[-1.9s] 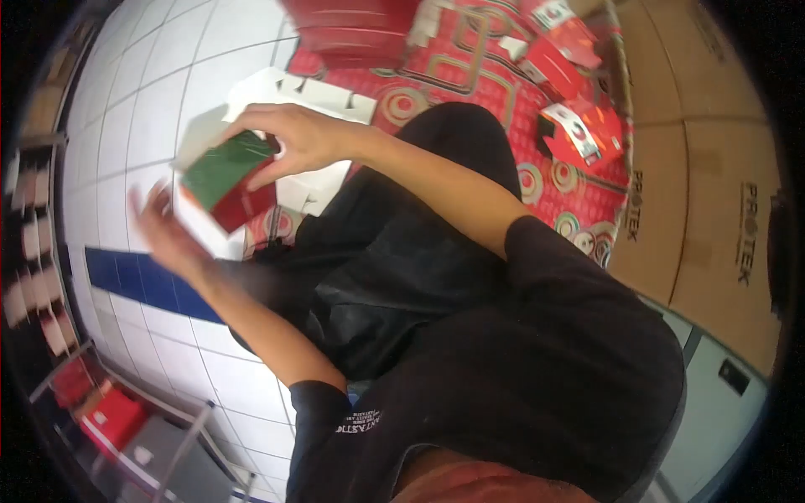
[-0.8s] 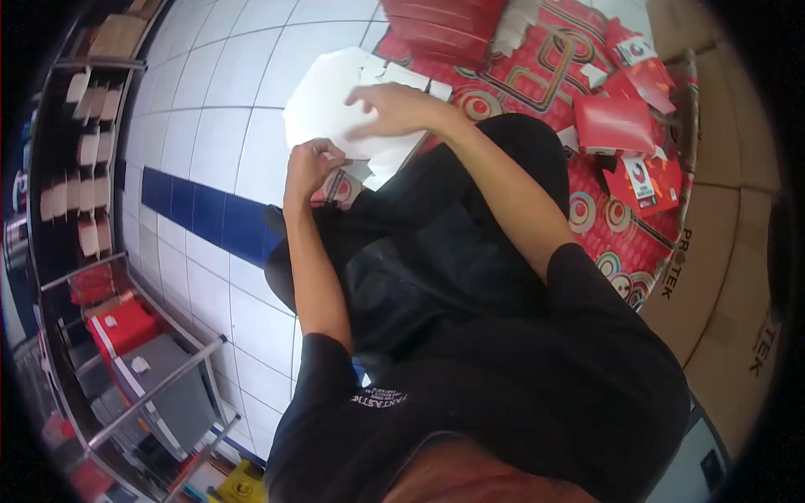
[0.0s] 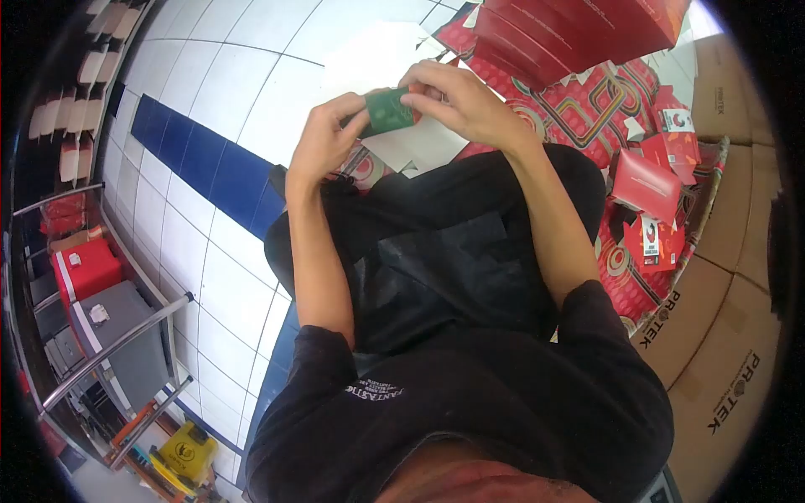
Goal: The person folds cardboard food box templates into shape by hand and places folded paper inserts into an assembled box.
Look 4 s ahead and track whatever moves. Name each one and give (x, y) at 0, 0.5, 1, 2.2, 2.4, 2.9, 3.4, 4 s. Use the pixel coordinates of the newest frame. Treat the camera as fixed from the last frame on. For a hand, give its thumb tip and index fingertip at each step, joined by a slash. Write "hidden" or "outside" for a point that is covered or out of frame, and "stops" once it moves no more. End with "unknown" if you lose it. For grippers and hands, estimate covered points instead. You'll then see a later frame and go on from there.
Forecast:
left hand: (369, 111)/(378, 94) (372, 111)/(379, 75) (376, 121)/(379, 87) (411, 118)/(418, 100) (412, 118)/(419, 100) (412, 119)/(419, 101) (412, 121)/(420, 104) (394, 112)/(403, 99)
right hand: (411, 98)/(410, 89) (417, 92)/(422, 81) (416, 113)/(420, 102) (522, 31)/(533, 71) (525, 35)/(538, 74) (528, 38)/(550, 78) (547, 33)/(565, 44) (467, 49)/(461, 41)

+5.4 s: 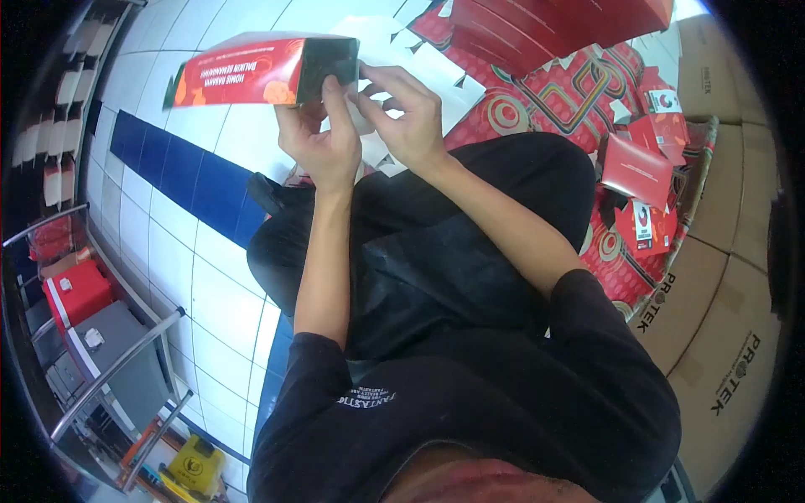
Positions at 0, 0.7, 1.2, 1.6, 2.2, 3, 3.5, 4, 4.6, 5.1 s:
red and green cardboard food box: (270, 75) (280, 76) (306, 65) (310, 66) (337, 71) (309, 106) (304, 104) (361, 84) (360, 87) (348, 92)
left hand: (332, 81)/(305, 67) (324, 78)/(305, 68) (321, 88)/(306, 58) (264, 87)/(284, 59) (359, 107)/(334, 50) (345, 77)/(317, 64) (351, 84)/(326, 65) (361, 116)/(365, 86) (355, 100)/(352, 88) (344, 103)/(347, 90)
right hand: (359, 100)/(360, 66) (362, 109)/(343, 90) (359, 102)/(339, 81) (347, 132)/(327, 105) (395, 73)/(402, 45) (379, 92)/(371, 74) (373, 92)/(361, 76) (390, 69)/(372, 57) (383, 91)/(379, 75) (366, 111)/(361, 86)

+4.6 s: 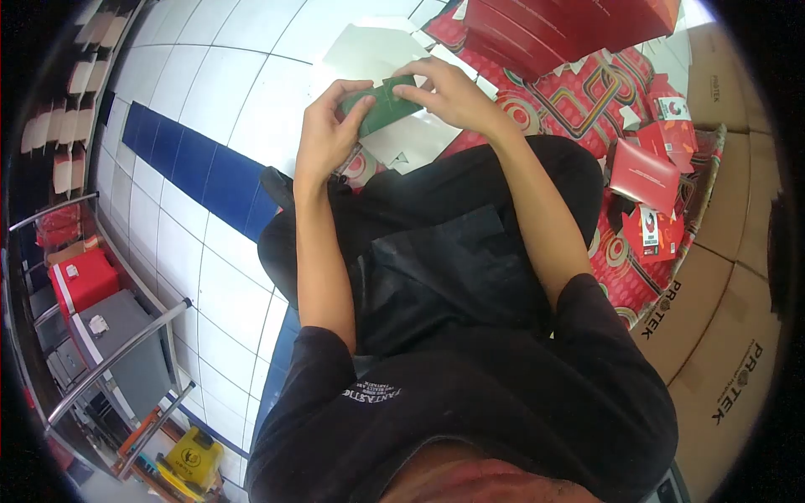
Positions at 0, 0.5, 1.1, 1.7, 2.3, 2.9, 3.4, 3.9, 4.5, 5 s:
red and green cardboard food box: (375, 86) (364, 89) (720, 287) (629, 280) stops
red and green cardboard food box: (415, 132) (415, 132) (415, 132) (348, 99) (353, 90) (332, 95) (294, 82) (296, 79) (314, 74) (264, 69)
left hand: (370, 98)/(368, 86) (360, 100)/(362, 88) (377, 147)/(394, 120) (365, 125)/(367, 120) (364, 112)/(380, 96) (374, 113)/(385, 96) (360, 88)/(348, 73) (355, 82)/(350, 75) (399, 88)/(385, 67) (373, 97)/(363, 75)
right hand: (397, 90)/(394, 75) (380, 109)/(377, 84) (699, 218)/(682, 167) (408, 95)/(403, 77) (399, 103)/(397, 91) (392, 111)/(391, 96) (393, 86)/(398, 69) (385, 116)/(376, 101) (396, 88)/(405, 62) (375, 122)/(398, 43)

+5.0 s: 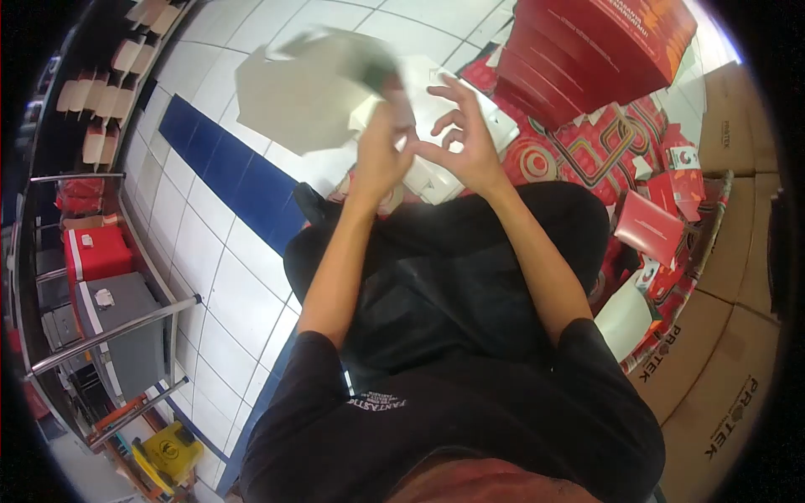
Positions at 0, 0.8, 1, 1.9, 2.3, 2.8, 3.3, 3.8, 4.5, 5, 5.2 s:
red and green cardboard food box: (324, 91) (362, 149) (364, 113) (374, 104) (408, 112) (416, 104) (410, 113) (404, 117) (428, 180) (601, 309) (601, 309)
red and green cardboard food box: (447, 126) (447, 126) (447, 126) (447, 126) (447, 126) (447, 126) (447, 126) (447, 126) (447, 126) (447, 126) (383, 141)
left hand: (412, 132)/(405, 111) (411, 117)/(399, 104) (389, 112)/(383, 102) (414, 120)/(400, 95) (412, 150)/(423, 128) (398, 132)/(407, 118) (406, 129)/(402, 120) (396, 126)/(397, 122) (329, 114)/(321, 103) (399, 172)/(412, 157) (405, 175)/(410, 167)
right hand: (413, 154)/(440, 86) (440, 121)/(441, 109) (432, 132)/(423, 121) (426, 134)/(422, 120) (450, 118)/(445, 97) (462, 105)/(459, 99) (432, 128)/(433, 107) (429, 125)/(427, 113) (495, 122)/(485, 60) (579, 117)/(466, 90) (552, 102)/(456, 87)

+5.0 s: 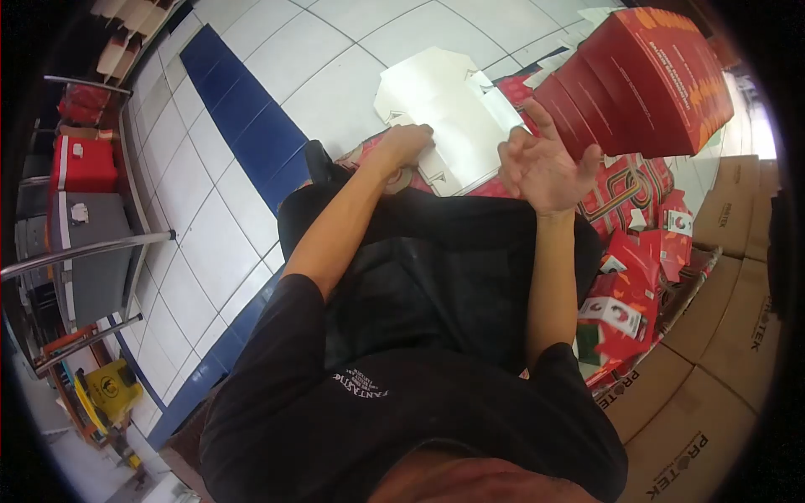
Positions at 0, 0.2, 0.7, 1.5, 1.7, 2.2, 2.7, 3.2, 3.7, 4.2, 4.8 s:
red and green cardboard food box: (447, 116) (440, 113) (441, 109) (433, 108) (432, 111) (431, 102) (437, 61) (430, 101) (419, 108) (439, 98) (406, 99)
left hand: (414, 156)/(430, 145) (419, 160)/(425, 154) (425, 144)/(427, 139) (434, 116)/(435, 112) (439, 124)/(442, 106) (429, 120)/(434, 99) (412, 88)/(421, 81) (421, 117)/(422, 115) (429, 126)/(435, 122) (447, 116)/(447, 106) (467, 135)/(473, 117)
right hand: (612, 153)/(522, 97) (592, 132)/(511, 91) (462, 145)/(471, 121) (455, 150)/(463, 142) (454, 146)/(461, 141) (465, 134)/(467, 134) (503, 121)/(499, 101) (480, 128)/(478, 124) (464, 134)/(468, 127) (457, 127)/(477, 108) (479, 118)/(476, 108)

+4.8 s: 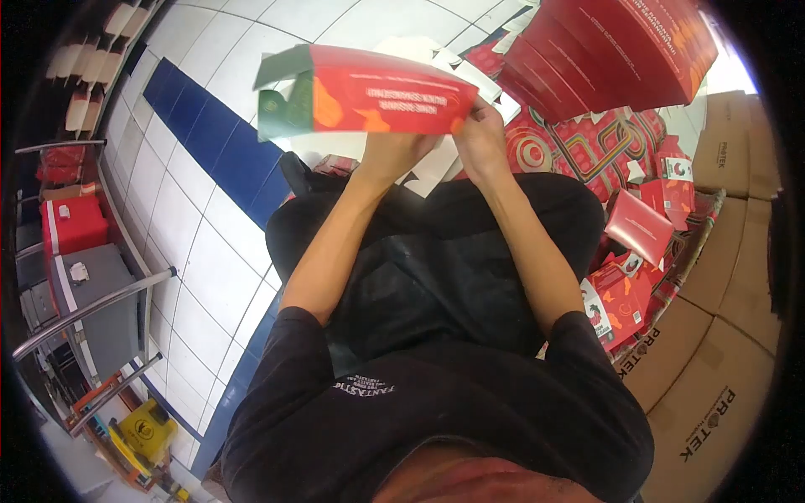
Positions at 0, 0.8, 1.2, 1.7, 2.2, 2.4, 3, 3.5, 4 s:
red and green cardboard food box: (367, 94) (367, 76) (388, 66) (406, 52) (353, 94) (385, 94) (390, 84) (393, 79) (419, 93)
left hand: (439, 119)/(441, 100) (433, 96)/(424, 77) (419, 85)/(391, 63) (403, 112)/(416, 91) (397, 71)/(378, 60) (416, 84)/(394, 62) (415, 85)/(402, 58) (434, 99)/(420, 68) (414, 103)/(421, 96)
right hand: (449, 99)/(443, 88) (440, 110)/(443, 92) (424, 123)/(444, 79) (448, 101)/(473, 70) (445, 101)/(447, 81) (445, 107)/(447, 91) (445, 105)/(442, 91) (447, 100)/(443, 91) (451, 93)/(444, 79)

